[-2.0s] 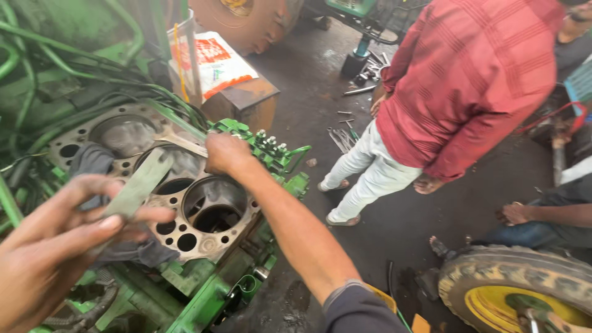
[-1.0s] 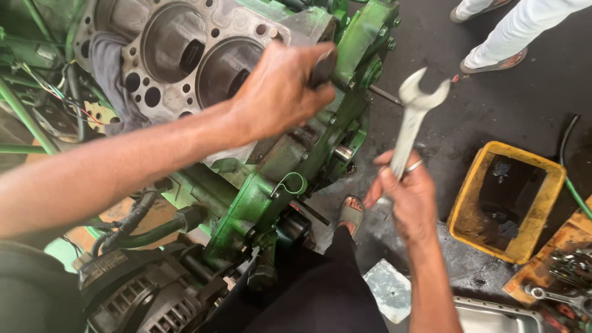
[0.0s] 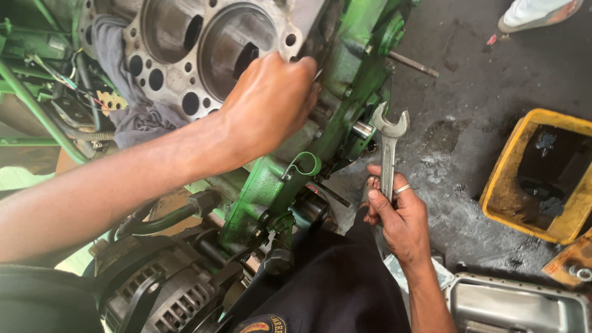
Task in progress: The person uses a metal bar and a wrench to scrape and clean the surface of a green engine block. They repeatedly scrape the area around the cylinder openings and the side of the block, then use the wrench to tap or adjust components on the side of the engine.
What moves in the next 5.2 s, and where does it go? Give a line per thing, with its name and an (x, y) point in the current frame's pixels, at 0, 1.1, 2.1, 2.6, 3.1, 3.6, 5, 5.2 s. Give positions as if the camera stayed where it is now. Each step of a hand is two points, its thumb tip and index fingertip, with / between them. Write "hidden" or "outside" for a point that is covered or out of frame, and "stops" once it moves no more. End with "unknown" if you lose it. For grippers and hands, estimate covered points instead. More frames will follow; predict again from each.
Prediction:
silver open-end wrench: (388, 162) (431, 72) (391, 67) (380, 83) (374, 86) (377, 61) (373, 138) (380, 145)
flat metal scraper bar: (314, 76) (355, 46) (358, 69) (356, 63) (336, 54) hidden (281, 119) (283, 118)
left hand: (312, 89)/(297, 90) (319, 66)/(326, 50) (325, 81)/(326, 74) (313, 89)/(316, 79) (310, 89)/(308, 78) (310, 93)/(301, 81) (262, 131)/(288, 118) (267, 138)/(289, 115)
right hand: (371, 190)/(370, 169) (401, 122)/(430, 79) (392, 113)/(411, 73) (383, 121)/(397, 82) (373, 132)/(382, 90) (383, 105)/(392, 58) (370, 173)/(382, 137) (373, 181)/(387, 146)

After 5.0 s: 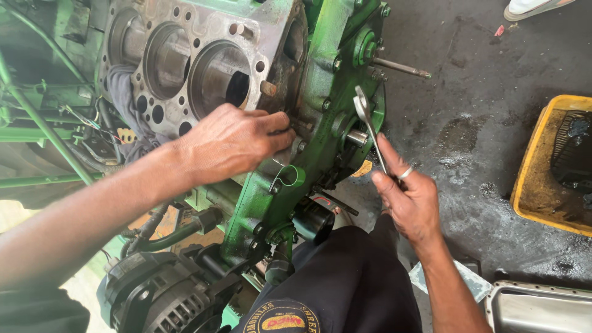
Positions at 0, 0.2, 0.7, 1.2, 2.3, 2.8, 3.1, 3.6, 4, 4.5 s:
silver open-end wrench: (375, 143) (383, 149) (394, 151) (395, 150) (389, 49) (380, 46) (402, 47) (392, 56) (384, 59) (379, 61)
flat metal scraper bar: (279, 135) (281, 134) (275, 58) (268, 56) (328, 31) (330, 30) (324, 35) (320, 24) (337, 35) (333, 39)
left hand: (264, 148)/(286, 133) (268, 153)/(286, 131) (281, 69)/(274, 58) (272, 71)/(265, 56) (300, 60)/(295, 45) (296, 62)/(296, 48) (293, 66)/(299, 55) (298, 62)/(300, 49) (294, 62)/(294, 48) (296, 65)/(296, 53)
right hand: (375, 178)/(384, 141) (380, 185)/(391, 150) (387, 184)/(402, 149) (387, 182)/(401, 147) (385, 82)/(397, 34) (409, 64)/(430, 20) (394, 79)/(411, 33) (378, 96)/(391, 49) (380, 98)/(401, 52) (373, 100)/(391, 58)

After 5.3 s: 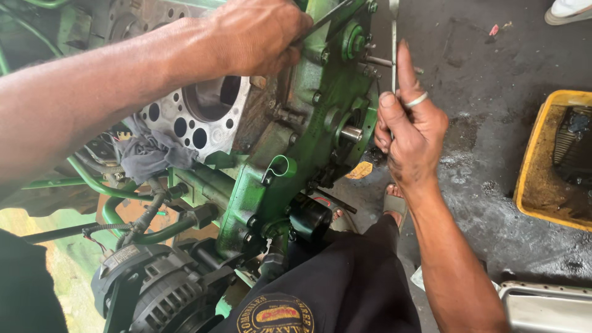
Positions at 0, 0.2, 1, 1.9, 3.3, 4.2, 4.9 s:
silver open-end wrench: (394, 57) (397, 58) (389, 61) (355, 36) (356, 83) (358, 68) (372, 66)
flat metal scraper bar: (316, 26) (326, 33) (322, 37) (294, 15) (306, 60) (275, 51) (303, 59)
left hand: (291, 58)/(293, 45) (293, 65)/(294, 50) (281, 58)/(282, 49) (272, 45)/(270, 23) (271, 80)/(270, 66) (272, 68)/(258, 58) (276, 78)/(264, 62)
right hand: (382, 97)/(400, 53) (385, 97)/(409, 53) (375, 105)/(393, 63) (370, 65)/(385, 18) (347, 116)/(361, 74) (351, 111)/(370, 73) (366, 101)/(386, 62)

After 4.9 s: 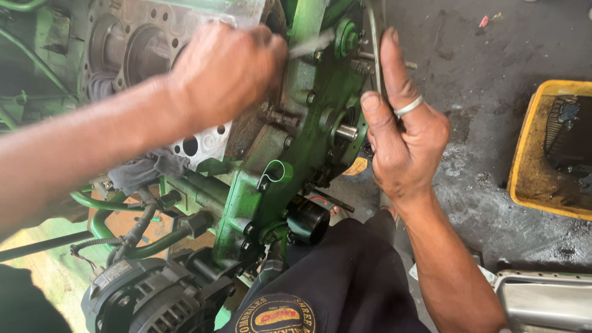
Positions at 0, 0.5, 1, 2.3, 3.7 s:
silver open-end wrench: (376, 56) (442, 72) (403, 103) (163, 212) (215, 134)
flat metal scraper bar: (298, 49) (318, 94) (272, 116) (312, 120) (307, 108)
left hand: (269, 70)/(256, 54) (272, 74)/(276, 55) (253, 134)/(255, 108) (185, 122)/(196, 162) (233, 123)/(235, 159)
right hand: (370, 94)/(393, 51) (419, 117)/(453, 72) (391, 142)/(413, 102) (323, 121)/(333, 102) (305, 114)/(312, 117)

